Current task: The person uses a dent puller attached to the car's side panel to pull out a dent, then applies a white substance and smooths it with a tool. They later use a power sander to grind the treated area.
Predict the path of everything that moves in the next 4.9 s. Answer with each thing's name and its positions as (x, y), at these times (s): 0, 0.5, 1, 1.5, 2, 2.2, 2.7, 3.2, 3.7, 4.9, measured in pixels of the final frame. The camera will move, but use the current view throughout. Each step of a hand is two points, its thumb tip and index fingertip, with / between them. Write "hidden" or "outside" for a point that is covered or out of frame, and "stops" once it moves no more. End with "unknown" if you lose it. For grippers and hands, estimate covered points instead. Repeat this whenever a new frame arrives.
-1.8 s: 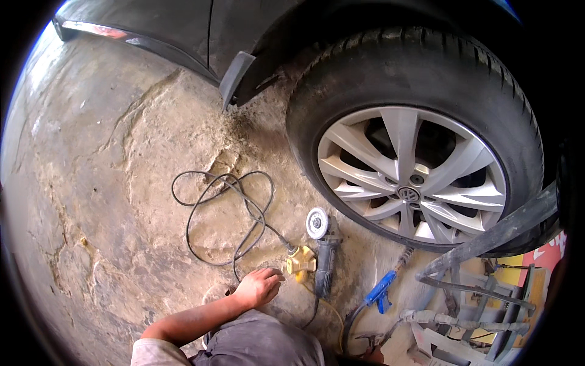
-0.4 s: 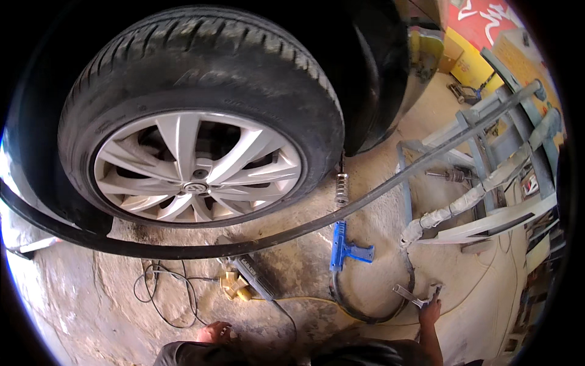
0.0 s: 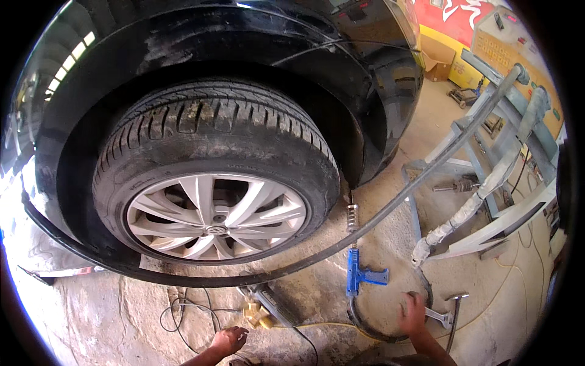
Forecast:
left hand: (246, 337)/(247, 333) (283, 356)/(285, 355) (323, 338)/(328, 333) (309, 312)/(315, 307) (272, 312)/(281, 306) (254, 282)/(254, 260) (379, 47)/outside (270, 15)/outside (252, 9)/outside (262, 330)/(255, 325)
right hand: (401, 307)/(406, 294) (298, 191)/(316, 140) (300, 193)/(320, 138) (309, 190)/(328, 136) (303, 193)/(322, 141) (298, 194)/(315, 145) (298, 195)/(314, 149) (298, 197)/(317, 148) (292, 197)/(312, 147) (296, 190)/(319, 141)

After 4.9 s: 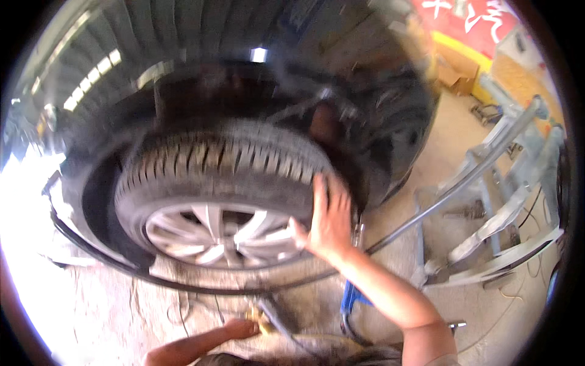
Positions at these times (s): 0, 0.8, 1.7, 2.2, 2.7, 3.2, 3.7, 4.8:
angle grinder with silver head and dark grey body: (272, 314) (266, 310) (265, 302) (264, 297) (276, 296) (243, 318) hidden (209, 220)
left hand: (261, 335)/(256, 329) (279, 316)/(261, 312) (278, 299)/(261, 288) (287, 301)/(277, 288) (294, 307)/(288, 297) (253, 343)/(257, 340) (144, 355)/(140, 338) (204, 323)/(155, 283)
right hand: (297, 218)/(320, 175) (297, 219)/(324, 175) (296, 220)/(320, 181) (294, 222)/(316, 180) (302, 224)/(321, 177) (287, 245)/(305, 200) (207, 347)/(195, 324) (168, 321)/(161, 265)

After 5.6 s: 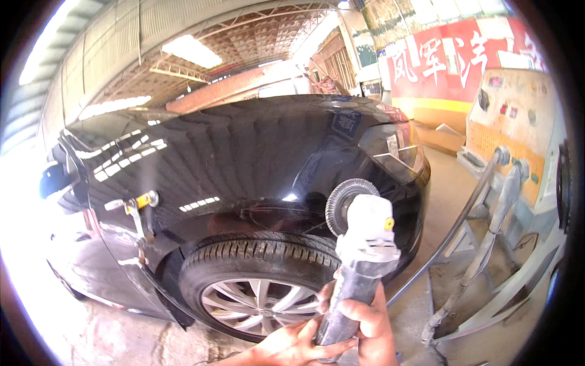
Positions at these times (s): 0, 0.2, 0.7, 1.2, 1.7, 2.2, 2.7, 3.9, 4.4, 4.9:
angle grinder with silver head and dark grey body: (362, 261) (374, 252) (385, 258) (372, 264) (358, 255) (343, 253) (328, 253) (324, 252) stops
left hand: (328, 355)/(354, 342) (350, 347)/(379, 341) (364, 363)/(382, 357) (350, 345)/(349, 313) (349, 311)/(350, 300) (336, 310)/(338, 297) (320, 311)/(325, 295) (319, 308)/(325, 298) (313, 307)/(322, 299) (311, 309)/(321, 297)
right hand: (343, 307)/(339, 275) (358, 287)/(355, 261) (366, 289)/(369, 269) (345, 302)/(355, 282) (325, 289)/(329, 278) (311, 287)/(317, 275) (303, 290)/(314, 267) (284, 287)/(290, 280) (287, 287)/(293, 281) (293, 286)/(300, 281)

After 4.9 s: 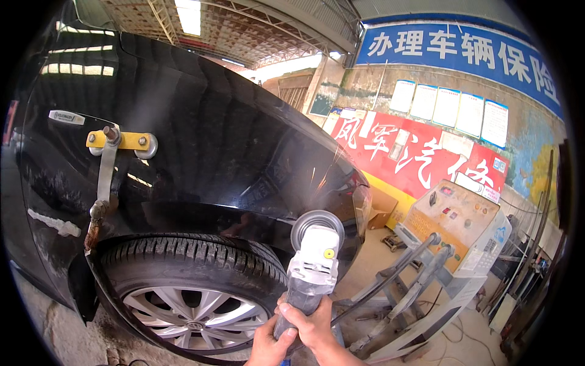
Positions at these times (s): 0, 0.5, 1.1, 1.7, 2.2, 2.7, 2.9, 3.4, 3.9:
angle grinder with silver head and dark grey body: (311, 274) (314, 278) (309, 277) (327, 281) (321, 276) (324, 278) (333, 278) (257, 280) (263, 269)
left hand: (294, 327)/(292, 316) (292, 328)/(293, 324) (290, 327)/(292, 324) (303, 329)/(300, 326) (304, 328)/(304, 322) (305, 329)/(306, 326) (308, 329)/(305, 322) (257, 332)/(223, 309) (271, 338)/(232, 346)
right hand: (286, 305)/(289, 300) (286, 305)/(290, 300) (283, 305)/(287, 300) (301, 303)/(306, 297) (297, 304)/(301, 299) (298, 303)/(305, 296) (306, 306)/(309, 298) (276, 318)/(273, 285) (296, 301)/(266, 275)

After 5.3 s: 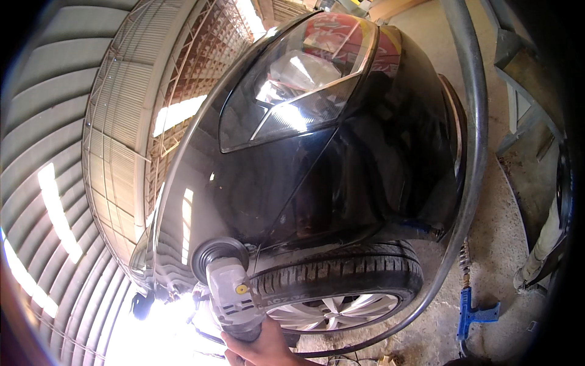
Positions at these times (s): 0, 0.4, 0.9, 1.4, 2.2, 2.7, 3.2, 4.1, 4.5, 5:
angle grinder with silver head and dark grey body: (234, 302) (241, 302) (241, 301) (242, 301) (233, 303) (242, 304) (226, 309) (227, 314) (221, 316) (230, 324)
left hand: (246, 350)/(255, 346) (248, 351)/(255, 345) (249, 351)/(254, 343) (252, 351)/(254, 341) (257, 353)/(254, 340) (259, 355)/(254, 341) (262, 357)/(256, 342) (272, 362)/(260, 344) (275, 363)/(260, 345) outside/(263, 347)
right hand: (228, 336)/(238, 309) (229, 334)/(245, 309) (230, 335)/(244, 309) (230, 337)/(239, 309) (235, 340)/(240, 312) (235, 341)/(241, 313) (230, 343)/(238, 318) (228, 344)/(235, 319) (229, 344)/(234, 321) (235, 354)/(243, 330)

